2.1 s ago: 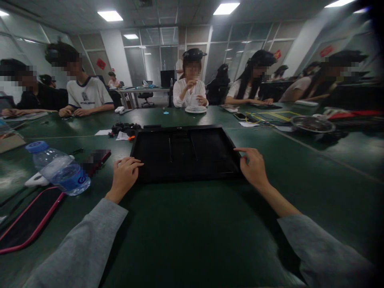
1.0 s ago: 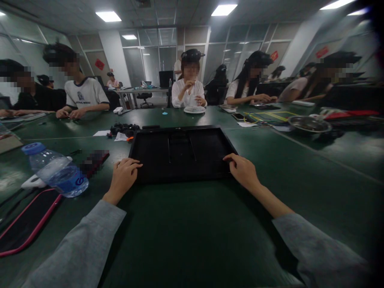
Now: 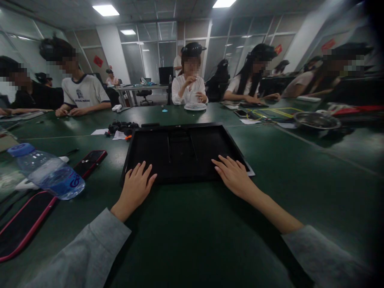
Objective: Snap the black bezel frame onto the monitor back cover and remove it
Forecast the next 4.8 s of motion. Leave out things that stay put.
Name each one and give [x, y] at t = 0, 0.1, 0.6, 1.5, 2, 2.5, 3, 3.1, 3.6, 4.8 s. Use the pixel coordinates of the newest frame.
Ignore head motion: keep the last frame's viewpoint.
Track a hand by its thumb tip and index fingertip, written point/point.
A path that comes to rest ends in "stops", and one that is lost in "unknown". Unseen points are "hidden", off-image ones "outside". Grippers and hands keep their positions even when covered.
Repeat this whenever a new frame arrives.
left hand: [154, 175]/[152, 166] [155, 176]/[152, 166] [155, 176]/[153, 166] [184, 184]/[186, 182] [180, 179]/[186, 175] [187, 189]/[186, 188] [182, 181]/[186, 176] [175, 175]/[181, 168] [185, 188]/[188, 180] [130, 158]/[129, 159]
right hand: [217, 168]/[212, 161] [216, 169]/[212, 160] [213, 170]/[209, 161] [187, 174]/[177, 168] [187, 171]/[188, 173] [185, 178]/[182, 179] [187, 173]/[182, 171] [187, 172]/[183, 172] [197, 167]/[187, 161] [232, 155]/[233, 147]

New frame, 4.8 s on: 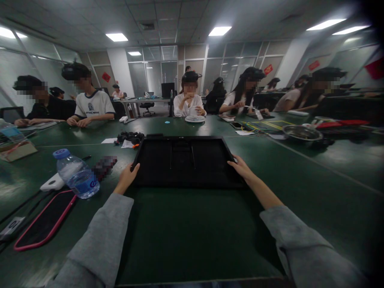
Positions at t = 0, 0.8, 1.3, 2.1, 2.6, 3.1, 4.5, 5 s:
black bezel frame: [187, 185] [230, 168] [255, 159] [193, 182] [188, 182] [187, 180] [194, 185] [198, 170]
black monitor back cover: [184, 162] [237, 159] [293, 156] [293, 156] [293, 156] [293, 156] [293, 156] hidden
left hand: [139, 164]/[137, 165] [138, 163]/[140, 166] [140, 164]/[141, 167] [138, 158]/[136, 156] [140, 165]/[139, 162] [133, 159]/[132, 157] [154, 190]/[155, 180] [152, 180]/[151, 177]

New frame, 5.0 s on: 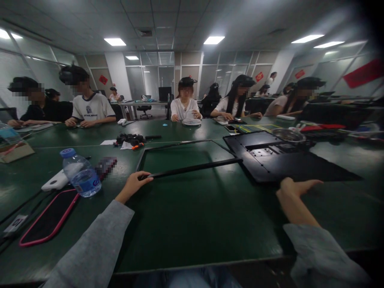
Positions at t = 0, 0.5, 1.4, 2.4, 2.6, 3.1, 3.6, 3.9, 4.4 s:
black bezel frame: [195, 168] [188, 145] [191, 175] [189, 179] [189, 180] [189, 180] [189, 180] [186, 181] [185, 184]
left hand: [152, 178]/[150, 176] [148, 171]/[145, 168] [155, 178]/[154, 173] [155, 180]/[153, 176] [155, 182]/[153, 178] [155, 182]/[154, 178] [153, 177]/[152, 173] [141, 170]/[138, 165] [139, 169]/[137, 168]

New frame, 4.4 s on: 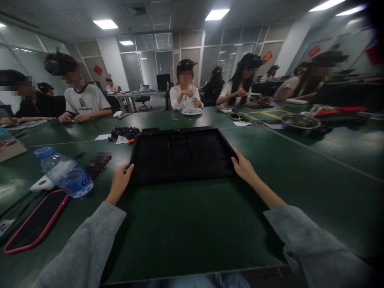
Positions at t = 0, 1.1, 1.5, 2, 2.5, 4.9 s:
black bezel frame: [184, 179] [185, 179] [186, 179] [185, 179] [186, 178] [253, 150]
black monitor back cover: [182, 155] [182, 155] [181, 155] [182, 155] [182, 154] [290, 143]
left hand: [132, 165]/[132, 164] [134, 164]/[126, 155] [152, 175]/[149, 158] [155, 177]/[152, 161] [155, 177]/[153, 163] [129, 165]/[132, 163]
right hand: [232, 157]/[232, 149] [231, 157]/[236, 147] [216, 160]/[222, 143] [207, 166]/[208, 149] [207, 166]/[207, 150] [316, 171]/[357, 170]

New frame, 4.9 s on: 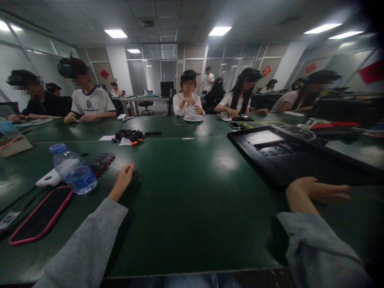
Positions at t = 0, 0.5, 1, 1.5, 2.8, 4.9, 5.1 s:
black bezel frame: [252, 158] [246, 160] [193, 175] [187, 181] [186, 185] [177, 131] [180, 134]
black monitor back cover: [287, 153] [285, 155] [285, 155] [285, 155] [285, 155] [213, 155] [190, 156]
left hand: [132, 166]/[135, 164] [132, 166]/[135, 165] [136, 164]/[130, 157] [136, 165]/[133, 159] [139, 170]/[139, 164] [137, 162]/[133, 162] [137, 163]/[132, 162]
right hand: [311, 181]/[348, 182] [271, 155]/[290, 143] [254, 154]/[267, 143] [235, 161]/[237, 154] [231, 168]/[232, 165] [231, 176]/[246, 163] [229, 173]/[231, 158]

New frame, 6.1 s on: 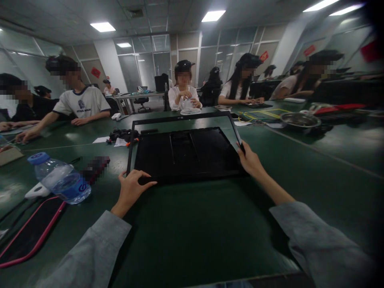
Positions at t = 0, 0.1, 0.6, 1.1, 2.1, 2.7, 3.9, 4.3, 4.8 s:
black bezel frame: [191, 176] [190, 176] [188, 177] [187, 178] [188, 182] stops
left hand: [154, 181]/[148, 176] [154, 181]/[148, 177] [140, 169]/[134, 162] [137, 170]/[135, 165] [132, 170]/[128, 167] stops
right hand: [237, 150]/[237, 140] [236, 150]/[236, 141] [233, 153]/[233, 142] [235, 155]/[233, 147] [233, 156]/[232, 150] stops

